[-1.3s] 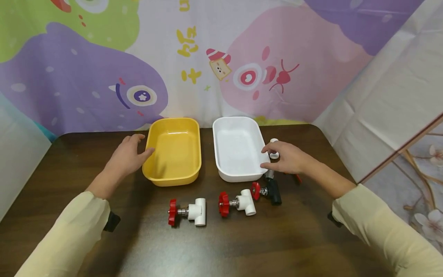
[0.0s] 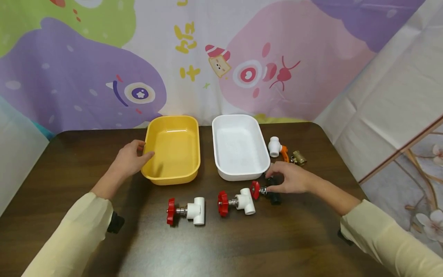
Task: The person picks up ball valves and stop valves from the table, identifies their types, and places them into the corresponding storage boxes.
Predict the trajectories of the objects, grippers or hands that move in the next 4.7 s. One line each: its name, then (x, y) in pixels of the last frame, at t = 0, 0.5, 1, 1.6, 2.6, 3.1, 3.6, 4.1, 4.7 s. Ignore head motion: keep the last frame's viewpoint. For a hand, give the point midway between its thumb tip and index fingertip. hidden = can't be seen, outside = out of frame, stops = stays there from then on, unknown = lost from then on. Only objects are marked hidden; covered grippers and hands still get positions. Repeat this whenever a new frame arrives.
black stop valve with red handwheel: (267, 190) (267, 188) (267, 189) (266, 190) (266, 192) (270, 190) (266, 180) (255, 170) (242, 162)
right hand: (262, 182) (259, 186) (258, 189) (259, 191) (260, 192) (263, 189) (259, 181) (248, 171) (236, 164)

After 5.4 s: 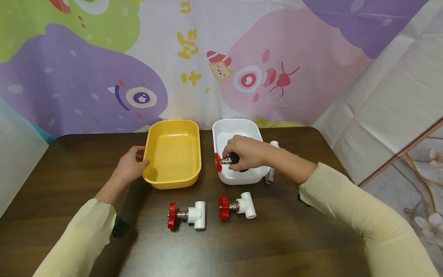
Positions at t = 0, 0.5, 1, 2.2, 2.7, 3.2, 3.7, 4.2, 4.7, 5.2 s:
black stop valve with red handwheel: (230, 160) (220, 154) (211, 152) (190, 155) (184, 157) (180, 160) (179, 162) (177, 164) (175, 167) (175, 170)
right hand: (226, 162) (216, 156) (207, 155) (187, 158) (182, 160) (179, 163) (178, 165) (175, 166) (173, 169) (173, 171)

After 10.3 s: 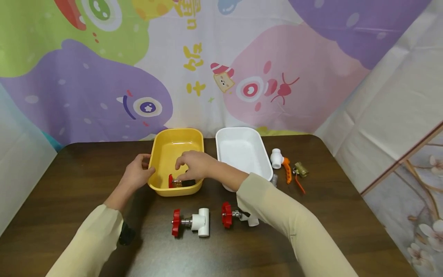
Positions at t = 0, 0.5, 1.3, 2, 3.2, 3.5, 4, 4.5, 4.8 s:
right hand: (178, 173) (188, 173) (199, 176) (207, 182) (219, 190) (223, 191) (227, 194) (233, 200) (236, 203)

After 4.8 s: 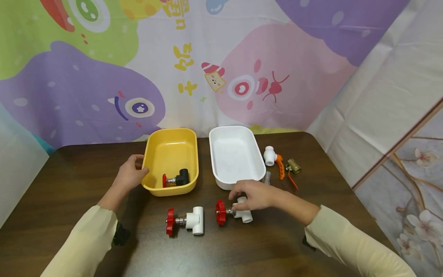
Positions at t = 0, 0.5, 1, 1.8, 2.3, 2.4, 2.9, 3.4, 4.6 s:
white stop valve with red handwheel: (235, 212) (234, 211) (234, 211) (234, 211) (233, 209) (232, 207) (228, 202) (219, 197) (203, 176)
right hand: (229, 201) (231, 206) (231, 209) (230, 210) (230, 208) (229, 207) (223, 202) (216, 197) (201, 176)

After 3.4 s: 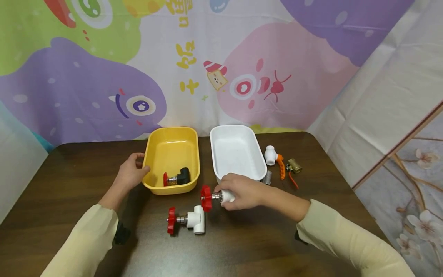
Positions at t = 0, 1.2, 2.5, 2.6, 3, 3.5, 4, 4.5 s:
white stop valve with red handwheel: (221, 196) (205, 175) (195, 163) (195, 163) (192, 161) (188, 160) (186, 159) (184, 157)
right hand: (218, 196) (202, 176) (193, 164) (193, 164) (191, 163) (185, 162) (183, 161) (182, 159)

